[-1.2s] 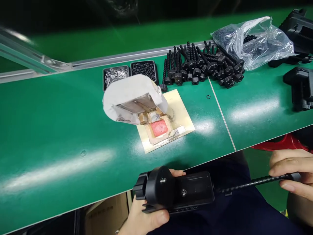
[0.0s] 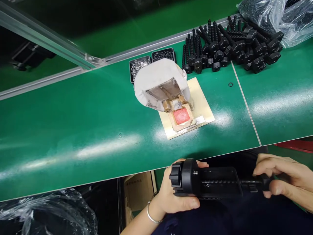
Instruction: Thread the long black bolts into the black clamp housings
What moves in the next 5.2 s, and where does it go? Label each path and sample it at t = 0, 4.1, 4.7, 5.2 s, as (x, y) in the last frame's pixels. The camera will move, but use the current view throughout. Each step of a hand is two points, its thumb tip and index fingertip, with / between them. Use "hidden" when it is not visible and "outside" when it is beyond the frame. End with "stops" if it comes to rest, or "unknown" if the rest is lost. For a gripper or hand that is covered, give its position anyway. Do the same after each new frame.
black clamp housing: (205, 181) hidden hidden (204, 174)
long black bolt: (240, 182) hidden hidden (222, 174)

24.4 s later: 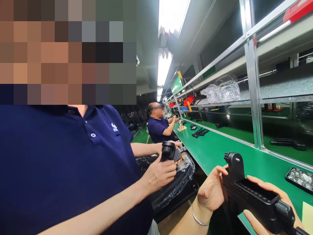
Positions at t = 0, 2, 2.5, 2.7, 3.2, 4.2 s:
long black bolt: (274, 210) (275, 196) (280, 198) stops
left hand: (200, 193)/(219, 175) (251, 190)/(246, 188) (252, 192)/(243, 185) (234, 184)/(230, 178) (187, 187)/(186, 182) (177, 173)/(185, 172)
right hand: (249, 201)/(257, 185) (266, 196)/(282, 190) (258, 202)/(268, 194) (256, 203)/(263, 196) (254, 210)/(258, 202) (253, 214)/(253, 203)

